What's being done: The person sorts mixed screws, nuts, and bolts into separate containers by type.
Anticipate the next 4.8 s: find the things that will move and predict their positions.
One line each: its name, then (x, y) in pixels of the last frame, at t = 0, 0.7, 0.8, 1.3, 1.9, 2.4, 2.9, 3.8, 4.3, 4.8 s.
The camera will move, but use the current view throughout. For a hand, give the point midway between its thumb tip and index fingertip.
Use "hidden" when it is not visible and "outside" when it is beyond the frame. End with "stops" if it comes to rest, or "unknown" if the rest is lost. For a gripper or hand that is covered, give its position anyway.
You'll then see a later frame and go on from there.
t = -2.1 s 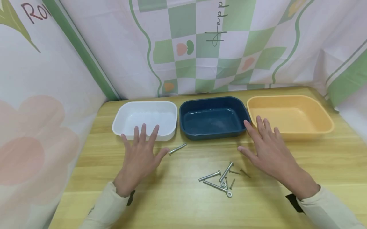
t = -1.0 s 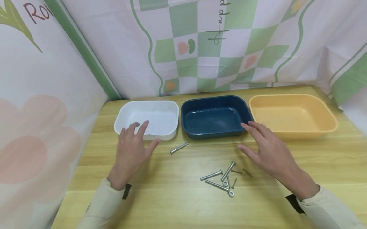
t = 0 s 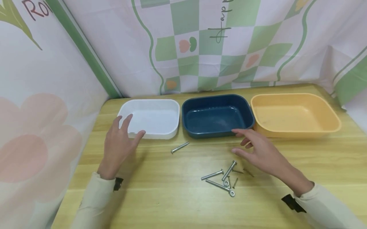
left hand: (145, 124) (135, 120) (134, 120) (131, 121) (132, 122) (131, 122) stops
right hand: (239, 139) (230, 143) (229, 145) (216, 148) (207, 148) (204, 147) (199, 147) (192, 149) (188, 148) (187, 149)

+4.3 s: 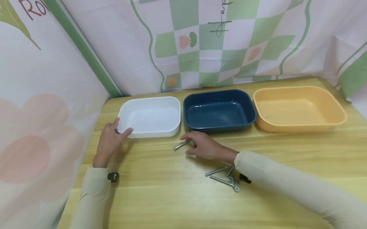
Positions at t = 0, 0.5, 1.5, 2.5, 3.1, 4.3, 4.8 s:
silver hex bolt: (182, 145) (183, 146) (187, 149) (181, 149) (175, 142) (163, 125) (162, 125)
right hand: (190, 145) (190, 146) (193, 150) (189, 150) (184, 143) (172, 126) (172, 126)

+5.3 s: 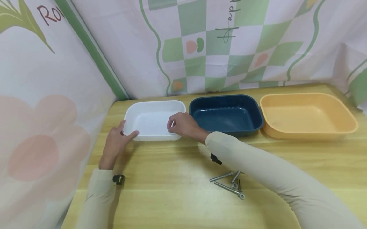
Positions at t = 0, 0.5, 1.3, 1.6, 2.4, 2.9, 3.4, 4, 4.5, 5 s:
right hand: (177, 130) (177, 126) (184, 127) (189, 128) (201, 128) (209, 131) (225, 136) (240, 140) (247, 150) (253, 153)

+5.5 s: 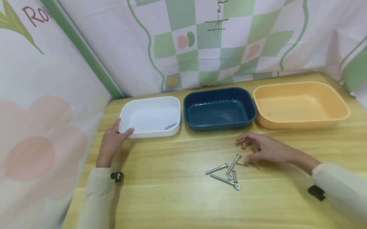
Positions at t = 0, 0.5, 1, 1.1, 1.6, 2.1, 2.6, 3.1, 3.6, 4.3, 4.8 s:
silver hex bolt: (234, 164) (234, 164) (234, 164) (234, 164) (232, 165) (232, 165) (232, 164) (233, 157) (225, 148) (215, 144) (203, 135)
right hand: (248, 150) (243, 154) (240, 159) (239, 159) (240, 162) (240, 163) (241, 163) (241, 158) (234, 148) (224, 144) (212, 134)

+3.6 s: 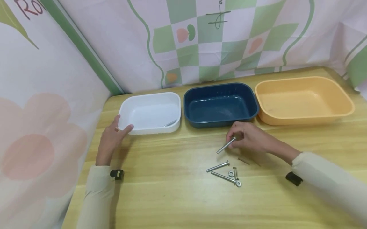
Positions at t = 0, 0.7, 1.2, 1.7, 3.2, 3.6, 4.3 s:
silver hex bolt: (227, 145) (216, 142) (203, 132) (193, 124) (168, 120) (166, 123) (140, 118)
right hand: (235, 145) (225, 141) (213, 132) (202, 123) (177, 120) (174, 121) (184, 119)

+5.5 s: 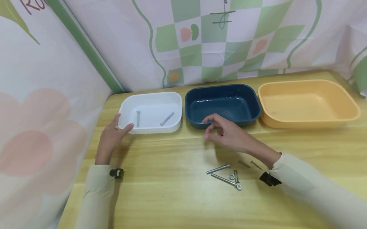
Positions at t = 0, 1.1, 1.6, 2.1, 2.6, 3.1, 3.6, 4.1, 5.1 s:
right hand: (211, 130) (236, 139) (244, 146) (242, 152) (237, 158) (232, 160) (229, 164) (230, 168) (228, 163)

